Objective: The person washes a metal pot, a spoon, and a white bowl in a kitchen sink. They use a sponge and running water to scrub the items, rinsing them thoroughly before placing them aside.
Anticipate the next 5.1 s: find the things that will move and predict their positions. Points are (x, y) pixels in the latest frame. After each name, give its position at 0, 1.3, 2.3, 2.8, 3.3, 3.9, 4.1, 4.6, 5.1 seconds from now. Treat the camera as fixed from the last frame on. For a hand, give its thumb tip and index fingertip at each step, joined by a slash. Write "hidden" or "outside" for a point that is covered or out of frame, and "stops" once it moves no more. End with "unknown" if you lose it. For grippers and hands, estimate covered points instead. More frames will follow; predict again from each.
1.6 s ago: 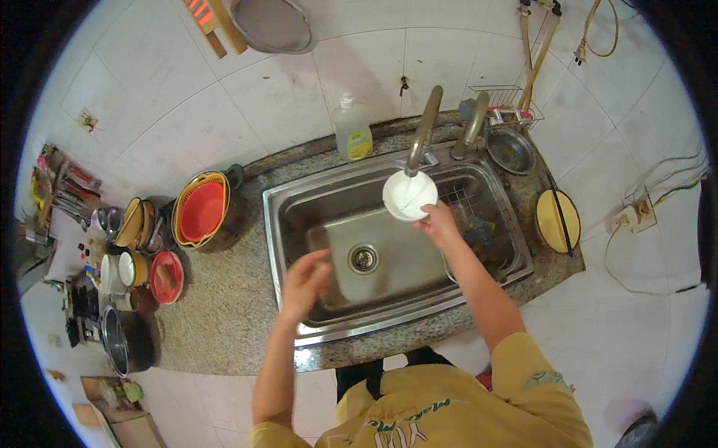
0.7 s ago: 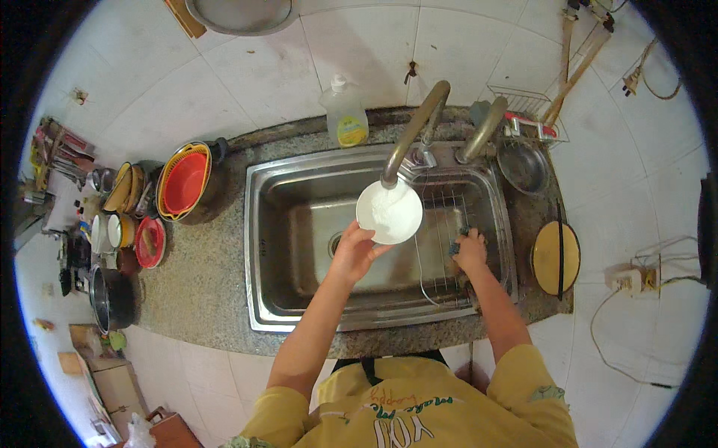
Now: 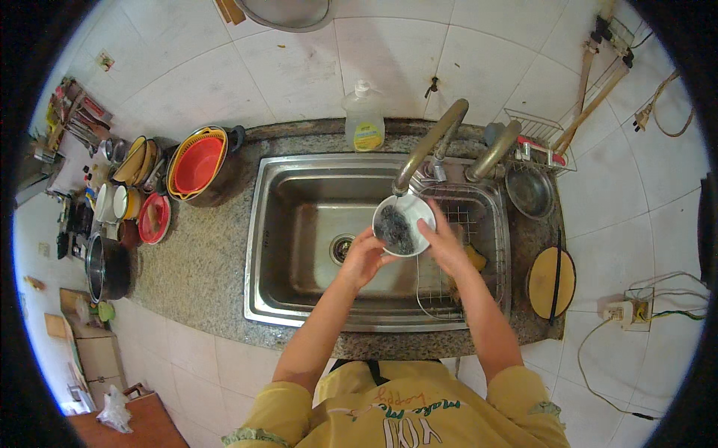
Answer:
white bowl with pink flower: (405, 225) (392, 227) (389, 227) (397, 229) (394, 232) (397, 231) (387, 224) (386, 242) (381, 235)
steel wool scrubber: (393, 228) (391, 223) (401, 236) (396, 233) (401, 246) (396, 225) (394, 237) (403, 225) (381, 215)
left hand: (382, 241)/(389, 225) (396, 214)/(385, 200) (404, 240)/(400, 233) (389, 238)/(393, 232) (397, 247)/(405, 237) (392, 234)/(400, 216) (406, 236)/(407, 222) (389, 231)/(407, 210) (385, 220)/(382, 203)
right hand: (419, 221)/(424, 203) (408, 213)/(409, 206) (407, 211)/(405, 206) (414, 212)/(409, 209) (412, 214)/(410, 207) (413, 214)/(410, 210) (411, 211)/(408, 207) (397, 242)/(396, 220) (397, 239)/(394, 219)

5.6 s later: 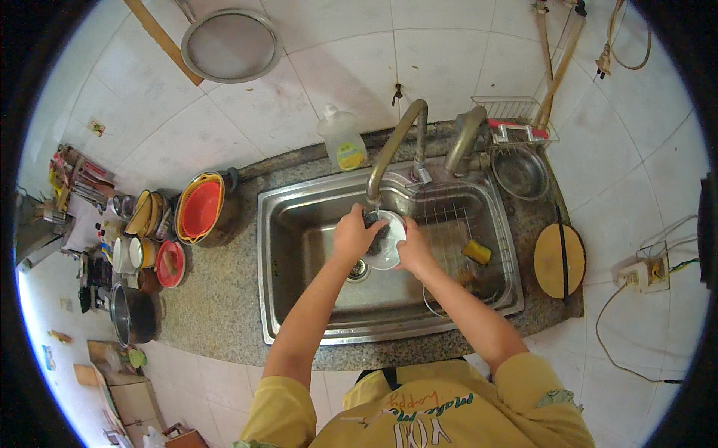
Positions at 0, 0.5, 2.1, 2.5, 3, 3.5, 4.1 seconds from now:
white bowl with pink flower: (384, 240) (388, 229) (389, 236) (383, 230) (384, 228) (386, 234) (374, 223)
steel wool scrubber: (375, 232) (379, 238) (377, 234) (377, 249) (369, 214) (378, 219) (377, 243)
left hand: (383, 222)/(366, 214) (384, 225)/(375, 226) (380, 227)/(370, 224) (376, 233)/(372, 234) (371, 223)/(375, 206) (376, 225)/(383, 204) (375, 231)/(379, 231)
right hand: (400, 244)/(398, 220) (407, 235)/(408, 206) (403, 247)/(403, 216) (397, 244)/(404, 217) (399, 236)/(403, 215) (401, 238)/(404, 221) (395, 234)/(400, 213)

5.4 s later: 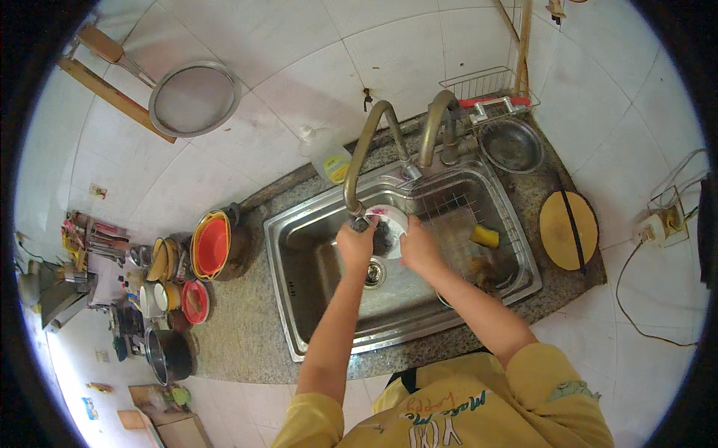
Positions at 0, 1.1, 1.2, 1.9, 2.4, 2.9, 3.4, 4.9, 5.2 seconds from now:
white bowl with pink flower: (386, 230) (387, 232) (392, 243) (387, 235) (379, 212) (379, 220) (387, 225) (380, 238) (378, 238)
steel wool scrubber: (375, 233) (374, 225) (396, 226) (366, 237) (380, 234) (359, 219) (368, 232) (371, 248) (360, 235)
left hand: (374, 223)/(368, 217) (381, 227)/(379, 213) (384, 224)/(392, 207) (369, 239)/(366, 229) (381, 222)/(384, 224) (364, 223)/(366, 207) (374, 227)/(368, 228) (365, 244)/(361, 233) (367, 232)/(358, 228)
right hand: (404, 237)/(407, 227) (407, 237)/(410, 222) (406, 238)/(408, 223) (404, 238)/(406, 220) (400, 225)/(404, 208) (393, 236)/(401, 213) (396, 224)/(398, 216) (395, 253)/(400, 230) (396, 244)/(402, 227)

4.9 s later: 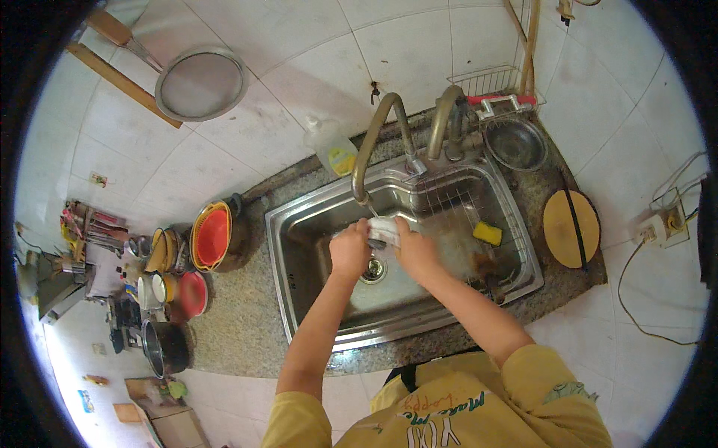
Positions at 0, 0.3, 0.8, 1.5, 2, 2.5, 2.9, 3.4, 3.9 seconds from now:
white bowl with pink flower: (383, 232) (381, 232) (378, 219) (371, 214) (396, 225) (401, 225) (406, 223) (406, 204) (403, 221)
steel wool scrubber: (374, 242) (363, 229) (364, 237) (325, 240) (372, 222) (382, 216) (371, 220) (378, 229) (386, 237)
left hand: (367, 237)/(364, 226) (369, 226)/(361, 221) (367, 227)/(359, 223) (342, 231)/(327, 224) (383, 226)/(378, 205) (381, 212)/(386, 203) (366, 207)/(380, 209) (366, 219)/(374, 213) (392, 235)/(385, 214)
right hand: (398, 247)/(403, 224) (399, 238)/(404, 221) (397, 227)/(398, 231) (385, 205)/(378, 210) (406, 197)/(407, 213) (406, 193)/(416, 213) (418, 186)/(415, 200) (437, 187)/(418, 186) (411, 193)/(400, 198)

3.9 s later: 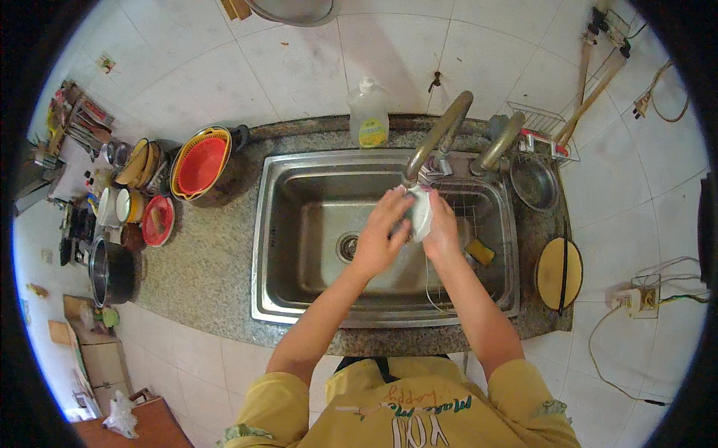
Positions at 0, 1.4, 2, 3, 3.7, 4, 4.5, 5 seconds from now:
white bowl with pink flower: (417, 214) (417, 207) (418, 217) (423, 217) (425, 226) (430, 206) (415, 204) (422, 204)
steel wool scrubber: (402, 224) (428, 221) (393, 203) (408, 211) (424, 211) (393, 215) (379, 210) (426, 208)
left hand: (408, 224)/(408, 201) (424, 228)/(423, 195) (403, 204)/(404, 187) (410, 217)/(412, 203) (427, 204)/(425, 191) (385, 195)/(401, 193) (374, 191)/(392, 184) (423, 213)/(418, 183)
right hand: (436, 190)/(422, 190) (451, 192)/(435, 192) (447, 187)/(431, 207) (448, 187)/(426, 206) (441, 191)/(431, 210) (463, 184)/(442, 179) (451, 193)/(436, 189) (445, 192)/(434, 189)

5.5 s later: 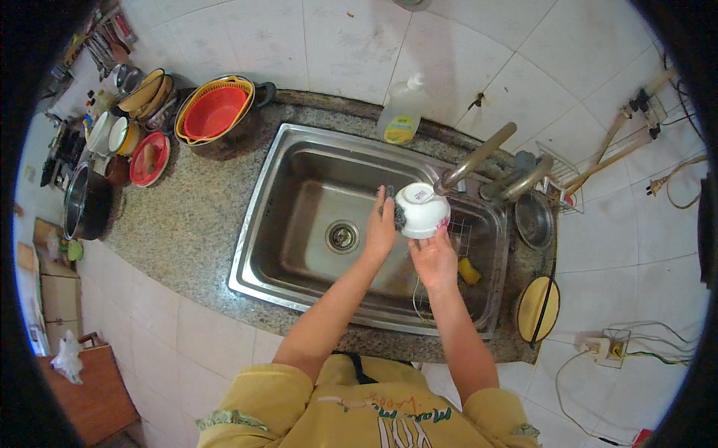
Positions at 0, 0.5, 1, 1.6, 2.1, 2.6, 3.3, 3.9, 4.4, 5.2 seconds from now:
white bowl with pink flower: (423, 211) (425, 202) (429, 227) (438, 211) (430, 218) (431, 226) (424, 232) (432, 214) (425, 223) (425, 221)
steel wool scrubber: (396, 212) (389, 207) (408, 217) (440, 237) (428, 240) (418, 228) (404, 213) (404, 229) (404, 223) (369, 215)
left hand: (397, 205)/(386, 186) (386, 187)/(393, 181) (415, 207)/(418, 188) (443, 240)/(448, 210) (434, 230)/(444, 202) (421, 208)/(425, 187) (414, 197)/(414, 199) (424, 234)/(418, 212) (411, 206)/(414, 197) (362, 211)/(370, 203)
right hand: (445, 224)/(436, 213) (455, 218)/(443, 205) (462, 218)/(445, 216) (473, 208)/(454, 202) (459, 208)/(444, 204) (459, 201)/(441, 217) (442, 200)/(437, 212) (443, 207)/(429, 201) (451, 210)/(434, 203) (440, 213)/(446, 195)

